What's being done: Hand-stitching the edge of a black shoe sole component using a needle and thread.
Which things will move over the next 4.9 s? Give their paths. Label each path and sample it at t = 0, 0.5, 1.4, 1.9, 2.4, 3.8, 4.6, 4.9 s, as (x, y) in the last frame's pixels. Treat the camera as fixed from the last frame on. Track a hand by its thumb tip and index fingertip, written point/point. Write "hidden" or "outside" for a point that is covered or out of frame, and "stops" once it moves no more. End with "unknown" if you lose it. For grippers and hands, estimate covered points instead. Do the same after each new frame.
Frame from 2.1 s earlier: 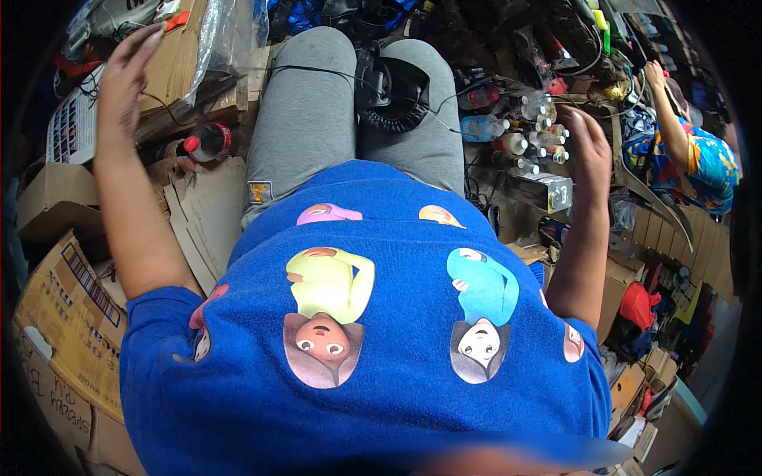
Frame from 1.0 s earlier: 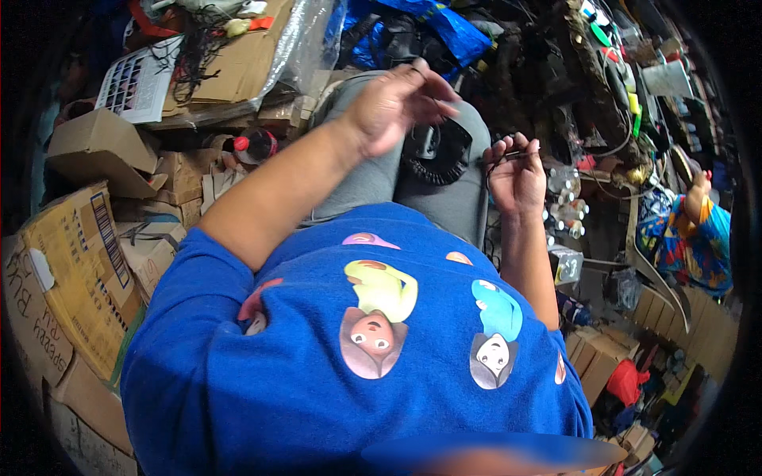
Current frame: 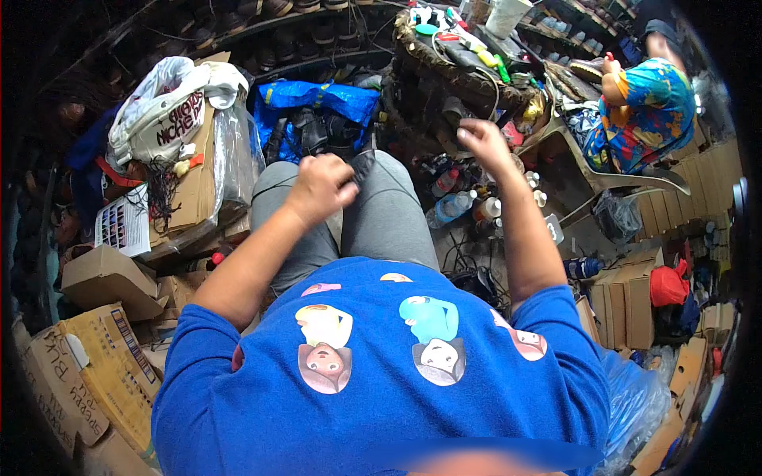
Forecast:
black shoe piece with gathered edge: (358, 168) (261, 97) (285, 174) (279, 176) (273, 177) stops
dark-handled awl: hidden (463, 60) (330, 183) (323, 192) (315, 187) (317, 188) (309, 189) (314, 184)
left hand: (350, 191)/(347, 175) (254, 108)/(254, 91) (300, 199)/(296, 181) (296, 204)/(292, 188) (293, 206)/(284, 190) (289, 204)/(282, 191) (289, 195)/(280, 185) (288, 195)/(279, 186)
right hand: (457, 135)/(459, 128) (453, 65)/(464, 56) (330, 192)/(317, 174) (324, 198)/(309, 184) (320, 192)/(305, 186) (312, 199)/(304, 191) (308, 199)/(298, 183) (311, 195)/(301, 180)

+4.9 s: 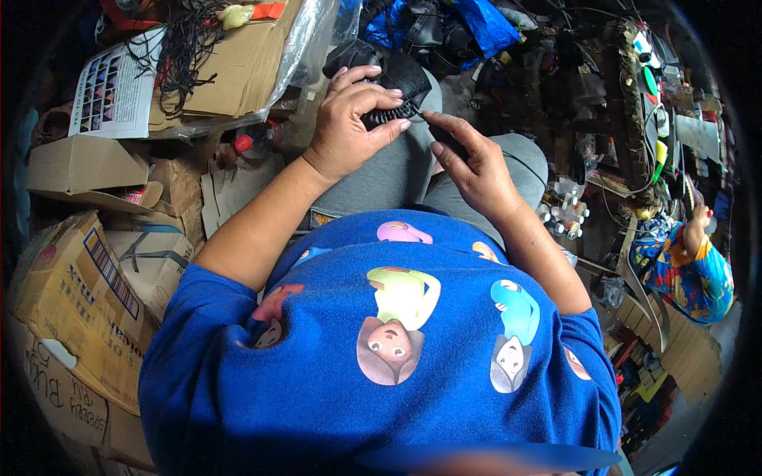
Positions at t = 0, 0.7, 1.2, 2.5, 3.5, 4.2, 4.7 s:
black shoe piece with gathered edge: (388, 76) (390, 76) (392, 75) (391, 74) (395, 121) stops
dark-handled awl: (445, 137) (441, 136) (431, 134) (426, 118) hidden hidden hidden
left hand: (399, 123)/(396, 106) (399, 122)/(397, 105) (404, 120)/(399, 104) (399, 124)/(400, 103) (412, 109)/(410, 93) (412, 115)/(414, 97) (411, 112)/(413, 100)
right hand: (433, 149)/(429, 118) (428, 146)/(423, 117) (422, 144)/(423, 115) (428, 128)/(426, 115) (433, 116)/(441, 121) (440, 116)/(446, 122) (438, 120)/(445, 124)

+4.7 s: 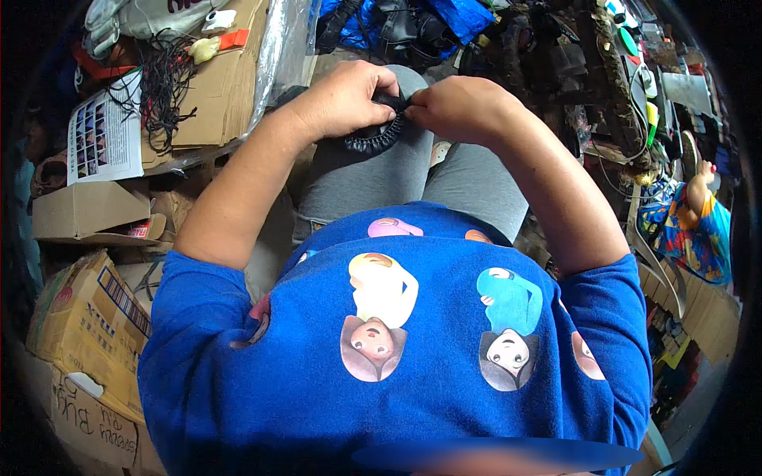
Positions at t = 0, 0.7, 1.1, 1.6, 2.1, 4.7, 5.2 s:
black shoe piece with gathered edge: (376, 126) (351, 118) (323, 115) (310, 113) (384, 74) (456, 136) (465, 137)
black stitching thread with needle: hidden (458, 136) (507, 154) (507, 154) (507, 154) (349, 119) (512, 183)
dark-handled awl: hidden hidden (630, 93) (641, 95) (664, 128) hidden hidden
left hand: (389, 112)/(389, 100) (365, 102)/(357, 87) (331, 159)/(331, 120) (308, 163)/(319, 124) (396, 114)/(416, 93) unknown
right hand: (415, 116)/(425, 118) (481, 121)/(475, 109) (625, 104)/(628, 84) (633, 101)/(637, 85) (604, 106)/(610, 86) (530, 138)/(525, 136) (604, 162)/(611, 135)

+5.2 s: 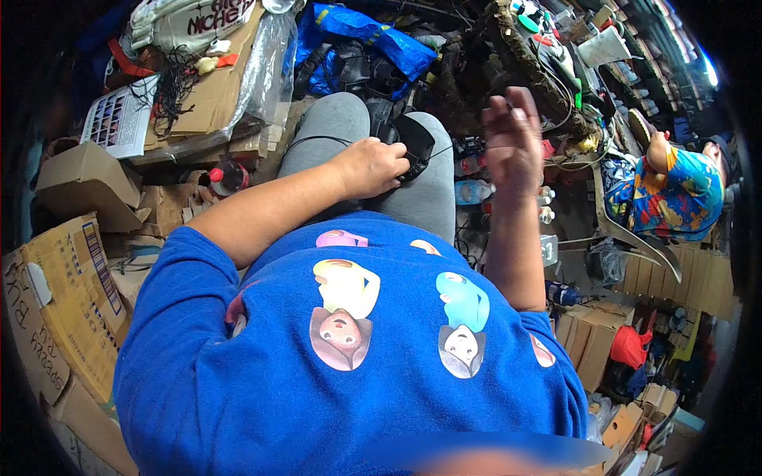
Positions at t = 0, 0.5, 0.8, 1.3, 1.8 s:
black shoe piece with gathered edge: (408, 143) (409, 141) (405, 150) (401, 157) (402, 159)
black stitching thread with needle: (441, 151) (462, 165) (467, 179) (439, 168) (436, 166)
left hand: (392, 184)/(392, 170) (397, 178)/(391, 165) (416, 139)/(420, 131) (420, 144)/(424, 142) (414, 142)/(425, 142)
right hand: (520, 114)/(520, 91) (662, 217)/(660, 205) (670, 284)/(670, 276) (473, 172)/(473, 143) (454, 169)/(445, 153)

